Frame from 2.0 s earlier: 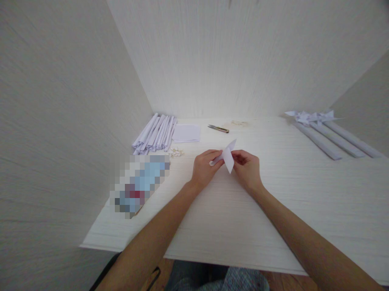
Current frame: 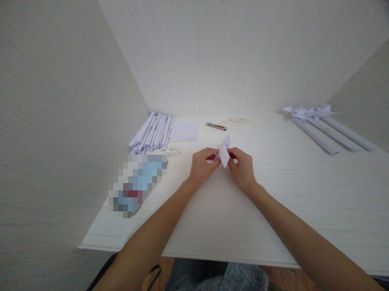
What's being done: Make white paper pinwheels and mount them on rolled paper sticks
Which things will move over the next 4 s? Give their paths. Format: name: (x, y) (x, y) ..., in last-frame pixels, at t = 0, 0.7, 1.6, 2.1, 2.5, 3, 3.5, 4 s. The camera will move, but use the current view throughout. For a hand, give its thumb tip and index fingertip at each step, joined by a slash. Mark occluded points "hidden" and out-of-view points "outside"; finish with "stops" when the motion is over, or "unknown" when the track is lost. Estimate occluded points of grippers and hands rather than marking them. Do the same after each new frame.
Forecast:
left hand: (221, 158)/(224, 152) (224, 155)/(224, 158) (219, 153)/(220, 155) (219, 153)/(220, 157) (215, 155)/(221, 153) (217, 156)/(223, 155) (214, 152)/(221, 151) (221, 157)/(221, 145)
right hand: (226, 155)/(220, 155) (225, 152)/(223, 156) (223, 153)/(220, 152) (225, 153)/(225, 153) (228, 151)/(229, 152) (227, 152)/(228, 155) (226, 152)/(225, 155) (226, 152)/(225, 154)

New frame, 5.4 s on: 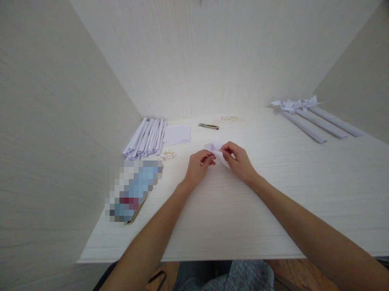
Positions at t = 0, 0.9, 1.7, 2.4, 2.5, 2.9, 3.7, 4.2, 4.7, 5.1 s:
right hand: (222, 151)/(222, 155) (220, 153)/(220, 156) (218, 160)/(215, 161) (219, 161)/(216, 163) (219, 161)/(216, 163) (219, 161)/(219, 163) (218, 161)/(217, 163) (219, 160)/(217, 162) (217, 152)/(218, 152) (218, 153)/(219, 154)

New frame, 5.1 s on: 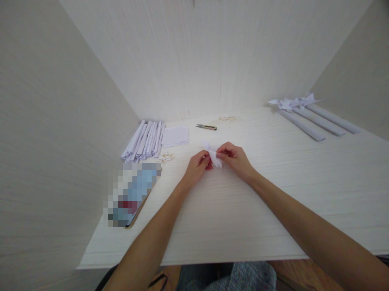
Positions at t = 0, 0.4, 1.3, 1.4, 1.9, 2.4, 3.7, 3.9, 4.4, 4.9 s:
right hand: (216, 154)/(217, 155) (213, 155)/(215, 157) (211, 159)/(214, 143) (212, 158)/(216, 142) (213, 158)/(216, 141) (215, 153)/(218, 137) (210, 159)/(215, 142) stops

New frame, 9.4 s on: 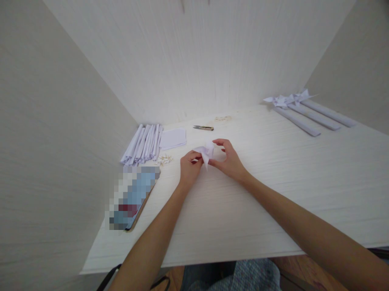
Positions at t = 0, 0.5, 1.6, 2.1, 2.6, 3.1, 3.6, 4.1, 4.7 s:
right hand: (207, 161)/(212, 143) (207, 160)/(211, 143) (208, 159)/(212, 144) (215, 149)/(213, 146) (210, 158)/(209, 152) (208, 158)/(208, 153) (207, 161)/(206, 156) (205, 163)/(206, 157) (209, 157)/(207, 154)

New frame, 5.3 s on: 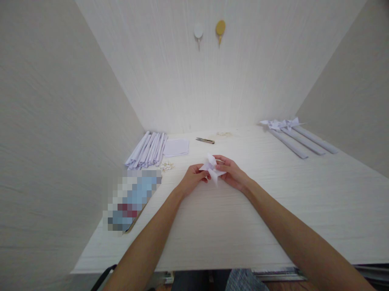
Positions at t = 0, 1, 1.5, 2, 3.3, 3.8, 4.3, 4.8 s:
white paper pinwheel: (211, 167) (213, 169) (213, 169) (213, 168) (218, 159) (218, 161) (232, 157) (225, 159)
rolled white paper stick: hidden hidden hidden hidden (141, 144) (140, 136) (204, 165) (195, 175)
left hand: (212, 172)/(211, 172) (211, 169)/(208, 172) (211, 169)/(207, 173) (211, 169)/(209, 173) (147, 144)/(140, 145) (144, 140)/(144, 136) (207, 172)/(205, 159) (196, 160)/(207, 165)
right hand: (214, 168)/(212, 159) (214, 173)/(211, 159) (213, 172)/(212, 158) (214, 170)/(211, 158) (220, 159)/(216, 152) (219, 160)/(216, 151) (232, 156)/(233, 151) (226, 158)/(224, 151)

